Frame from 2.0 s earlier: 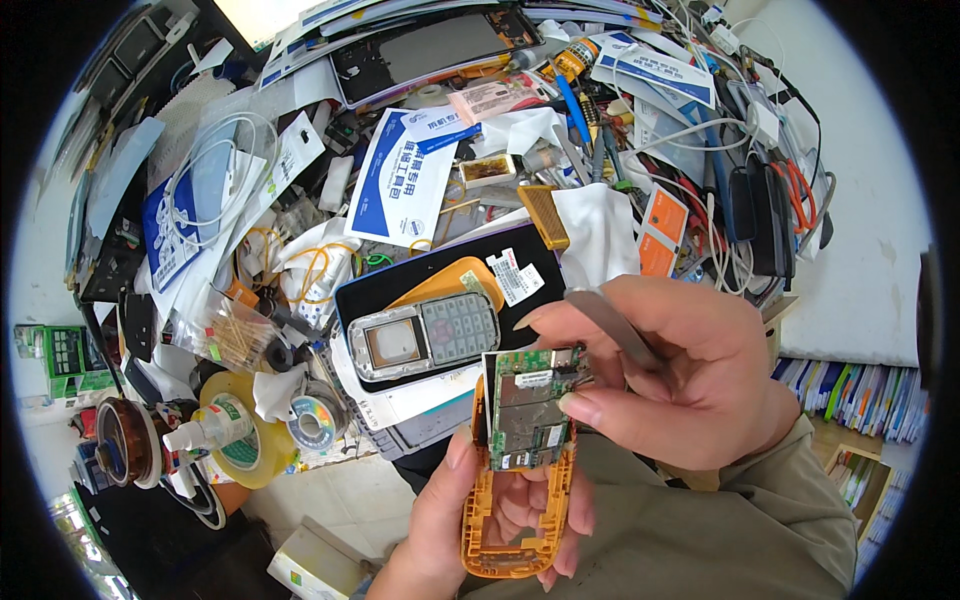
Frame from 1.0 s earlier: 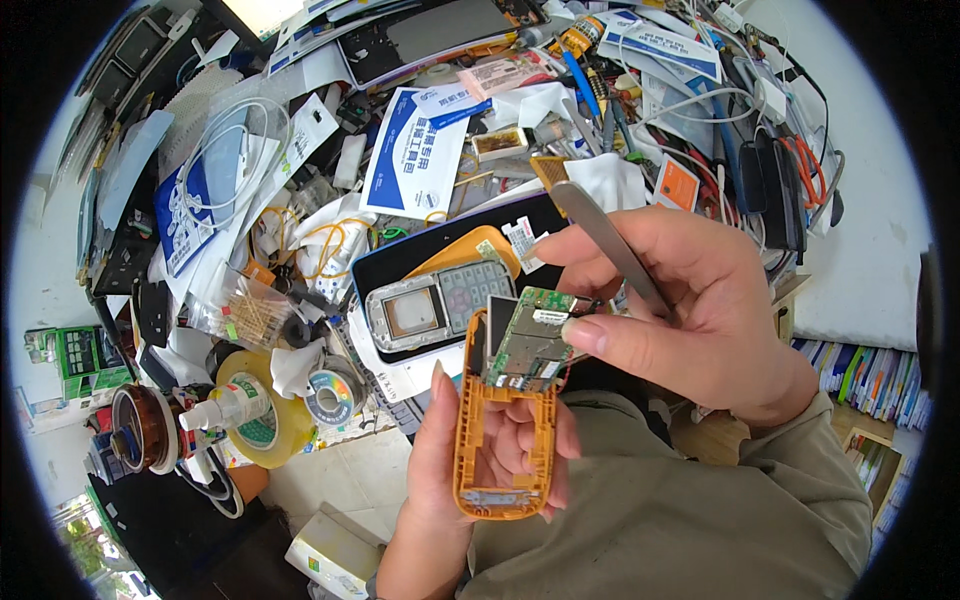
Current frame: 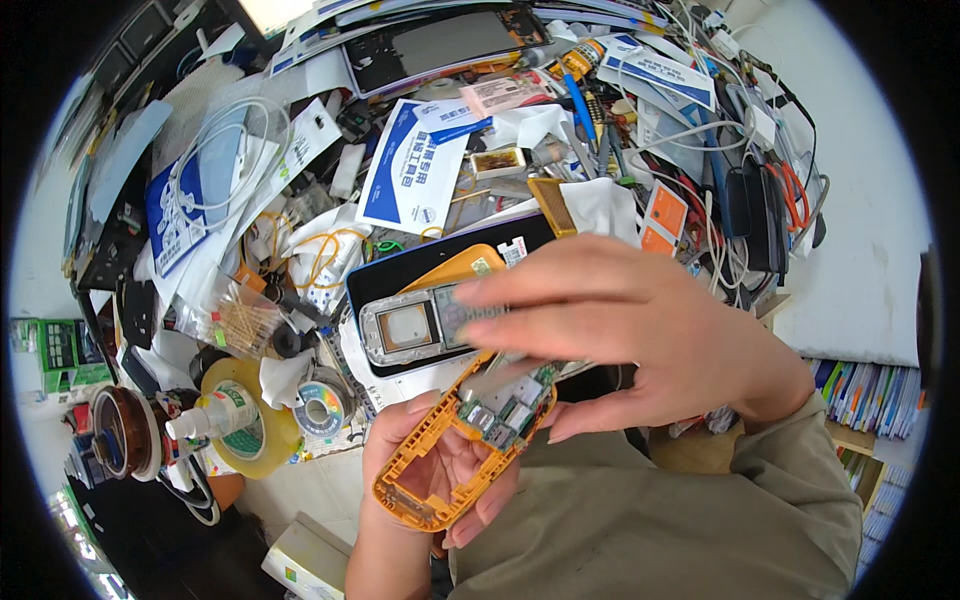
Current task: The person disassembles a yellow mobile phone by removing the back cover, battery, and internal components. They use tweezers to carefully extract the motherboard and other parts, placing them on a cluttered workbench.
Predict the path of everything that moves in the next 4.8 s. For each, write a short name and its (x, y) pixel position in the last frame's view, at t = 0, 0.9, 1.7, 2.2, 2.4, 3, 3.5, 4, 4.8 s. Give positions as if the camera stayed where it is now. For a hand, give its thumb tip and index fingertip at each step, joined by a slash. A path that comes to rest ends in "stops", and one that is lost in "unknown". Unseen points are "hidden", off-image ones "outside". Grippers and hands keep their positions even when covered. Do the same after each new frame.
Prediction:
yellow phone housing frame: (462, 442) (403, 386) (339, 420) (352, 412) (349, 407) (384, 366) (382, 343) (356, 360) (366, 354)
green phone motherboard: (507, 402) (462, 392) (388, 463) (402, 456) (394, 447) (440, 424) (450, 411) (438, 415) (439, 420)
metal tweezers: (507, 375) (496, 359) (575, 109) (586, 121) stops
white cleaning cloth: (600, 210) (600, 210) (600, 210) (612, 152) (606, 167) stops
blue-handled brush: hidden (676, 286) (676, 286) (676, 286) (676, 286) (732, 213) (705, 317) (605, 473) (614, 463)
left hand: (406, 394)/(509, 408) (410, 405)/(423, 324) (283, 435)/(365, 383) (287, 429)/(384, 373) (287, 418)/(376, 368) (328, 381)/(423, 330) (305, 372)/(448, 298) (294, 390)/(416, 324) (305, 387)/(429, 333)
right hand: (558, 420)/(489, 335) (498, 422)/(476, 297) (609, 193)/(589, 163) (663, 157)/(634, 123) (703, 228)/(698, 208) (790, 227)/(775, 228) (769, 233)/(722, 220) (627, 550)/(607, 494) (611, 513)/(612, 490)

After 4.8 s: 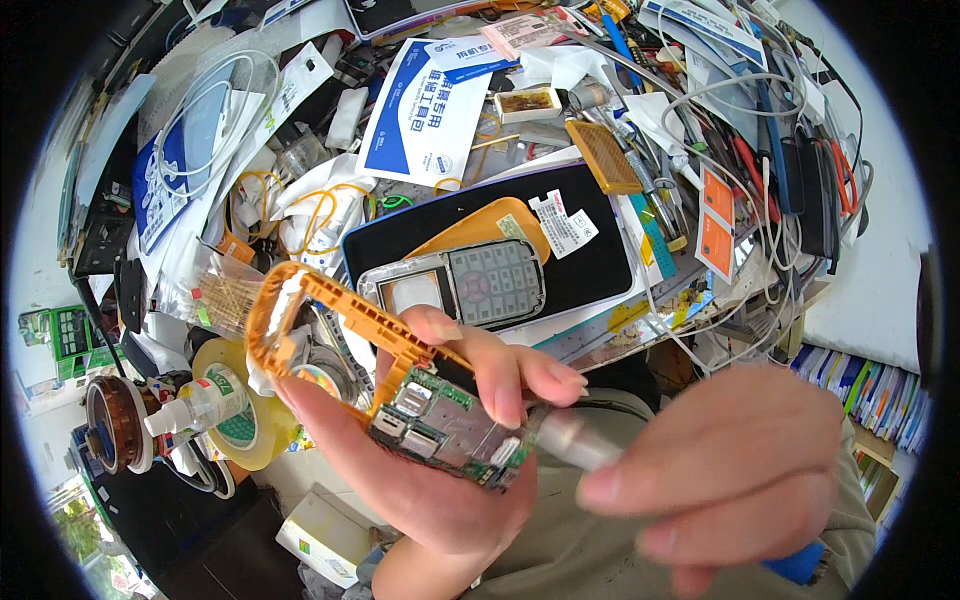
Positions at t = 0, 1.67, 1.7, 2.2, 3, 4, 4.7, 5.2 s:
yellow phone housing frame: (354, 342) (364, 338) (363, 338) (354, 345) (365, 352) (327, 375) (343, 369) (346, 363)
green phone motherboard: (450, 430) (444, 448) (444, 449) (444, 448) (451, 464) (434, 463) stops
blue-handled brush: (675, 498) (695, 504) (694, 504) (631, 557) (679, 522) (626, 560) (663, 533) (630, 550)
left hand: (279, 384)/(439, 313) (301, 363)/(450, 331) (301, 363)/(448, 332) (302, 368)/(449, 338) (303, 375)/(461, 348) (273, 406)/(424, 347) (288, 392)/(433, 347) (294, 383)/(442, 344)
right hand: (660, 554)/(666, 528) (700, 541)/(718, 506) (699, 548)/(717, 512) outside/(654, 563) (699, 590)/(717, 556) outside/(657, 581) outside/(681, 575) outside/(663, 570)

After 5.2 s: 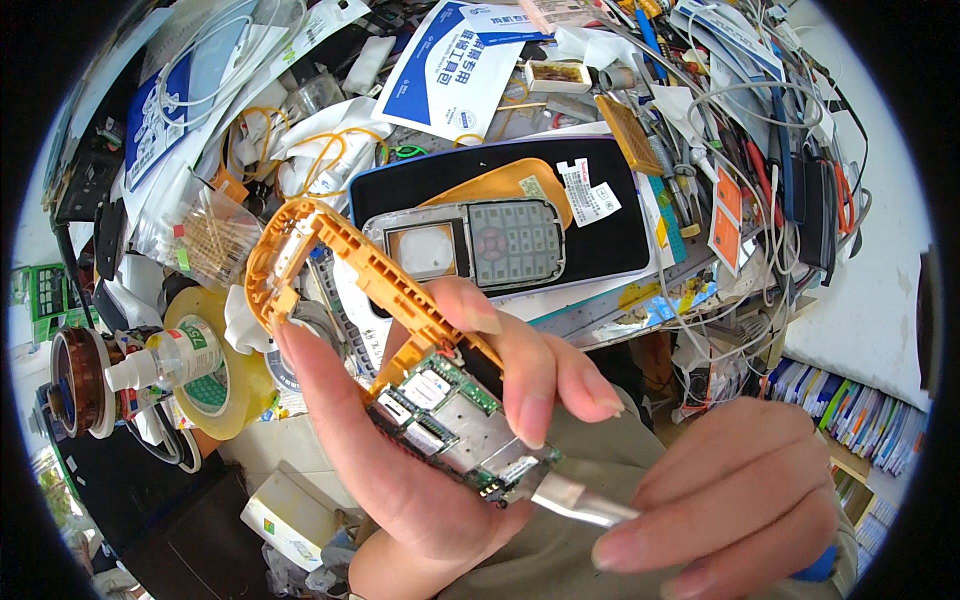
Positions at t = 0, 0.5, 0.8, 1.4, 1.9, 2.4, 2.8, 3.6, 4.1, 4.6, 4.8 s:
yellow phone housing frame: (357, 300) (346, 295) (338, 304) (342, 310) (344, 319) (392, 336) hidden hidden hidden hidden hidden
green phone motherboard: (456, 429) (448, 419) (454, 417) (464, 424) (473, 423) (485, 409) hidden hidden hidden hidden hidden
blue-handled brush: (667, 528) (703, 484) (655, 526) (656, 548) (761, 475) (672, 151) (673, 126) stops
left hand: (286, 325)/(478, 284) (278, 325)/(456, 277) (273, 330)/(453, 274) (262, 351)/(462, 276) (270, 360)/(455, 304) (300, 345)/(485, 320) (370, 364)/(526, 330) (347, 351)/(471, 240) (342, 364)/(461, 240) (353, 379)/(482, 261) (344, 372)/(499, 282)
right hand: (692, 595)/(697, 550) (682, 596)/(688, 548) outside/(669, 569) outside/(666, 565) (747, 555)/(740, 514) (682, 205)/(680, 149) (832, 114)/(829, 96) outside outside (734, 18)/(722, 10) (723, 10)/(714, 1)

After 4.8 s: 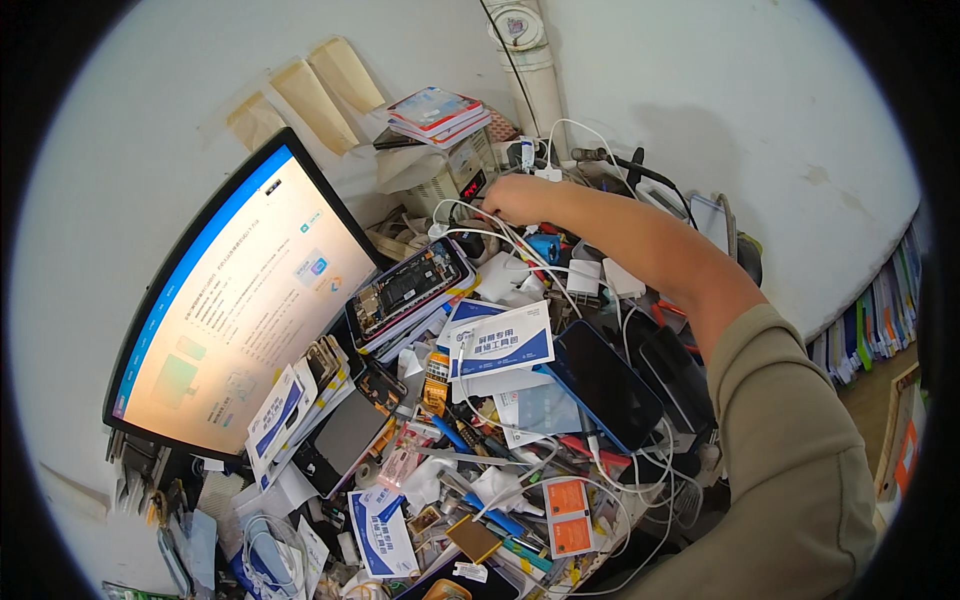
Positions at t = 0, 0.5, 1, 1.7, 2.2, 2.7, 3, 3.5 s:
right hand: (500, 224)/(490, 222) (479, 224)/(462, 228) (475, 222)/(456, 224) (532, 209)/(508, 197) (749, 279)/(738, 287) (739, 261)/(726, 261) (749, 275)/(741, 272) (765, 376)/(772, 333)

